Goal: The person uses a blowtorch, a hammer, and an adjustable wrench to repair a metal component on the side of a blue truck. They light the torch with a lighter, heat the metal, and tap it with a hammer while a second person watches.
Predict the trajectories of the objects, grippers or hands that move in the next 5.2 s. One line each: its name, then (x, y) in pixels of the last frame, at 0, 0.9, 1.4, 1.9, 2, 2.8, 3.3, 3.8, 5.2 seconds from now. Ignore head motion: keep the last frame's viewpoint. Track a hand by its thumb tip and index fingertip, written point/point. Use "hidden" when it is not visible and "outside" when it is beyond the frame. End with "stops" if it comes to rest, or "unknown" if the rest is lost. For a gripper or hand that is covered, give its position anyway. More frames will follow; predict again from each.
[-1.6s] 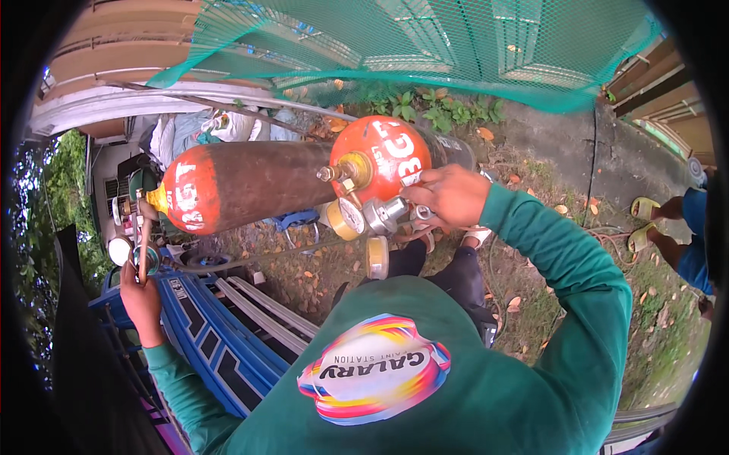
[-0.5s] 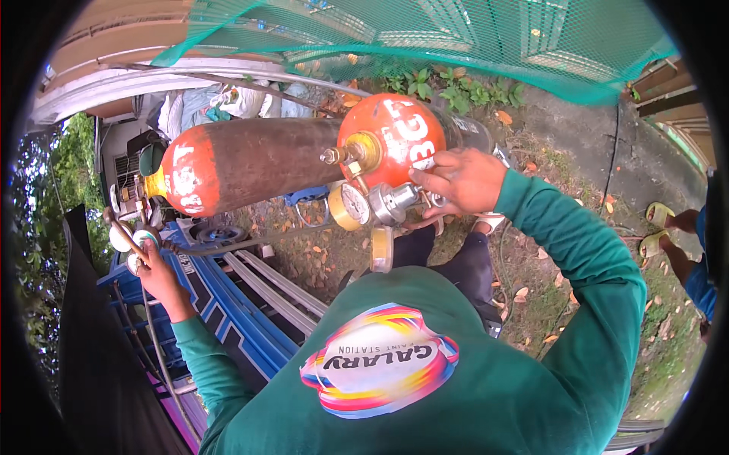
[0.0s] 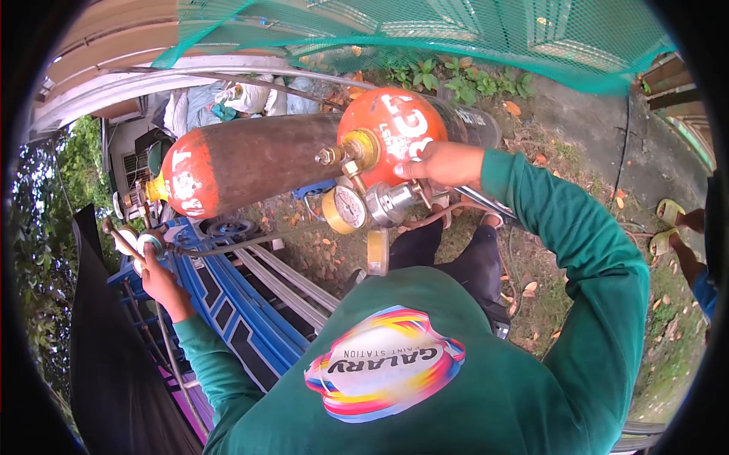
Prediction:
wooden-handled ball-peen hammer: (126, 243) (161, 256) (145, 264) (159, 267) (160, 266) (160, 262) (161, 249) (168, 228) (211, 241)
silver adjustable wrench: (475, 198) (466, 169) (472, 209) (476, 151) (472, 150) (480, 161) (450, 167) hidden hidden
left hand: (144, 250)/(153, 255) (143, 280)/(132, 243) (158, 283)/(138, 271) (170, 281)/(153, 273) (173, 280)/(156, 273) (174, 272)/(161, 266) (170, 251)/(162, 258) (175, 237)/(153, 251) (217, 254)/(210, 249)
right hand: (397, 171)/(424, 192) (444, 192)/(418, 168) (407, 186)/(426, 193) (442, 181)/(423, 157) (438, 183)/(415, 164) (430, 198)/(420, 164) (450, 188)/(427, 160) (465, 179)/(436, 142) (158, 258)/(154, 253)

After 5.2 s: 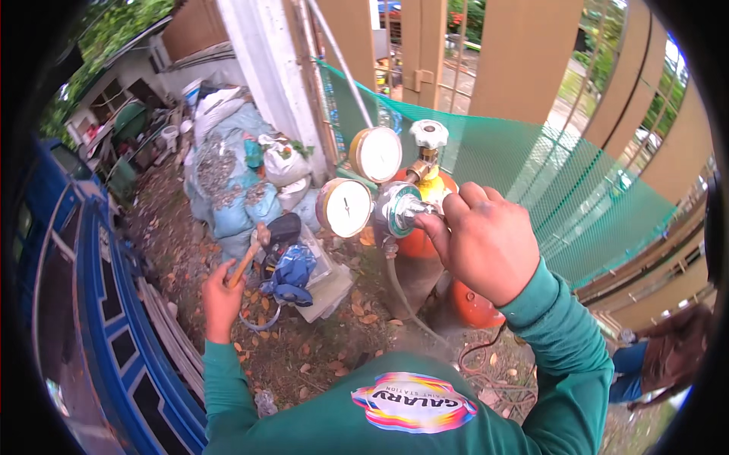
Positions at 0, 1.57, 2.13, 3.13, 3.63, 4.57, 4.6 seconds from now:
wooden-handled ball-peen hammer: (247, 257) (422, 395) (425, 374) outside outside outside outside
brass blowtorch with hoses: hidden (428, 443) (429, 447) outside outside outside outside
red lighter: hidden (413, 391) (417, 376) hidden hidden hidden hidden
left hand: (243, 277)/(234, 263) (414, 393)/(417, 389) (416, 376)/(420, 376) outside outside outside outside
right hand: (429, 227)/(456, 222) (402, 429)/(397, 431) (410, 424)/(401, 437) outside outside outside outside

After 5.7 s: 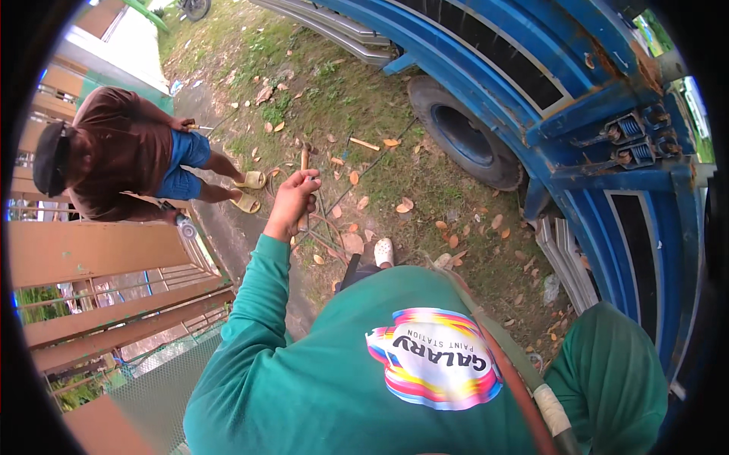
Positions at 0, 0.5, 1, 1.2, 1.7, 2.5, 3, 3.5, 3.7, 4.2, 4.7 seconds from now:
wooden-handled ball-peen hammer: (305, 166) (296, 177) (316, 165) (325, 156) (372, 120) (377, 117) (383, 130) (388, 144) (388, 141) (384, 145) (390, 137)
brass blowtorch with hoses: hidden hidden hidden (588, 197) (469, 207) (459, 204) (455, 207) stops
red lighter: (313, 182) (305, 189) (325, 187) (337, 178) (376, 134) (380, 127) (394, 150) (388, 139) (387, 141) (383, 145) (387, 138)
left hand: (318, 182)/(319, 174) (310, 195)/(310, 186) (328, 191)/(330, 179) (346, 184)/(348, 168) (389, 136)/(386, 134) (394, 127)/(396, 127) (392, 128)/(397, 140) (374, 115)/(393, 138) (377, 118)/(392, 140) (371, 124)/(386, 146) (377, 112)/(392, 139)

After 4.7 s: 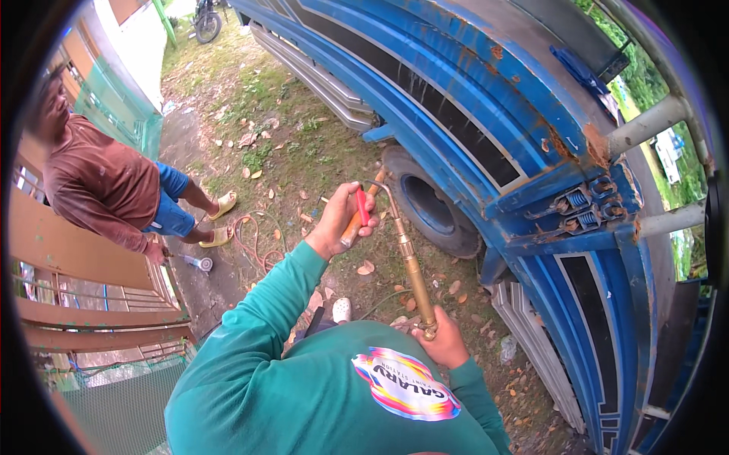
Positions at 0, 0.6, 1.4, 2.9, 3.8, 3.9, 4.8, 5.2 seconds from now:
wooden-handled ball-peen hammer: (364, 205) (361, 205) (333, 273) (340, 269) (391, 170) (376, 160) (345, 134) (409, 118)
brass blowtorch with hoses: (415, 273) (419, 267) (468, 240) (579, 282) (461, 268) (440, 260) (436, 262) (477, 282)
red lighter: (362, 206) (360, 210) (328, 286) (329, 284) (385, 176) (372, 160) (323, 145) (374, 164)
left hand: (356, 181)/(366, 207) (355, 187)/(364, 211) (341, 281)/(333, 292) (345, 274)/(340, 282) (393, 176)/(404, 186) (385, 155)/(396, 165) (340, 133)/(354, 139) (420, 158)/(442, 155)
right hand: (415, 332)/(425, 303) (416, 328)/(428, 315) (445, 340)/(466, 296) (510, 360)/(523, 364) (443, 358)/(471, 307) (430, 351)/(446, 309) (468, 340)/(470, 326) (505, 337)/(497, 329)

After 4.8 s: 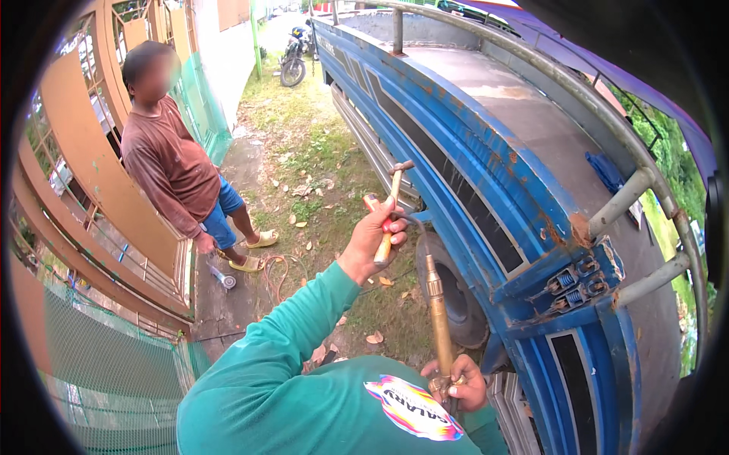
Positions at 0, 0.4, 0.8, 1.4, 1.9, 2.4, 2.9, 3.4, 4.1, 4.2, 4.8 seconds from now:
wooden-handled ball-peen hammer: (392, 202) (436, 196) (457, 197) (418, 204) (387, 213) (380, 223) (359, 247) (379, 258) (424, 264) (431, 265) (440, 270)
brass blowtorch with hoses: (437, 313) (466, 330) (477, 337) (458, 334) (437, 326) (429, 328) (446, 317) (436, 316) (448, 327) (454, 329) (463, 329)
red lighter: (375, 206) (408, 221) (424, 226) (397, 210) (357, 229) (360, 223) (354, 254) (376, 260) (422, 254) (429, 256) (438, 265)
left hand: (388, 201)/(398, 208) (438, 223)/(454, 225) (465, 245)/(478, 241) (429, 215)/(429, 224) (385, 230)/(394, 231) (378, 220)/(383, 230) (366, 251)/(374, 253) (373, 235)/(385, 261) (414, 228)/(433, 255) (421, 231)/(439, 258) (434, 242)/(444, 271)
right hand: (451, 389)/(456, 378) (485, 396)/(480, 387) (491, 402)/(488, 395) (486, 392)/(477, 386) (472, 388)/(467, 377) (466, 386)/(451, 355) (445, 387)/(444, 351) (437, 389)/(439, 350) (443, 384)/(465, 353) (447, 382)/(470, 353) (453, 379)/(478, 354)

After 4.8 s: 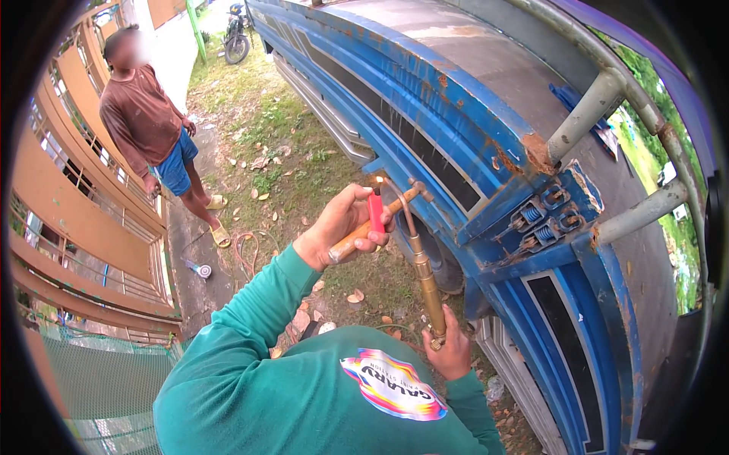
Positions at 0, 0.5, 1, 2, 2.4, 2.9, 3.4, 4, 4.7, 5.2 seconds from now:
wooden-handled ball-peen hammer: (379, 218) (395, 226) (464, 242) (477, 221) (488, 210) (491, 193) (488, 190) (487, 189) (457, 245) (410, 218)
brass blowtorch with hoses: (426, 279) (434, 284) (488, 302) (479, 285) (489, 272) (490, 270) (488, 273) (489, 273) (447, 251) (418, 278)
red lighter: (376, 213) (394, 218) (477, 229) (496, 209) (498, 191) (497, 175) (496, 176) (496, 173) (427, 259) (396, 216)
left hand: (367, 188)/(384, 218) (387, 191)/(404, 224) (481, 195)/(485, 239) (507, 177)/(502, 226) (507, 164)/(503, 207) (512, 155)/(493, 184) (513, 157)/(493, 185) (512, 155)/(491, 180) (441, 238)/(447, 268) (401, 201)/(422, 211)
right hand: (425, 335)/(447, 306) (424, 341)/(451, 312) (443, 352)/(479, 337) (434, 330)/(472, 322) (437, 320)/(475, 314) (434, 316)/(475, 312) (430, 315)/(471, 313) (425, 315)/(468, 312) (393, 332)/(407, 332) (408, 355)/(418, 346)

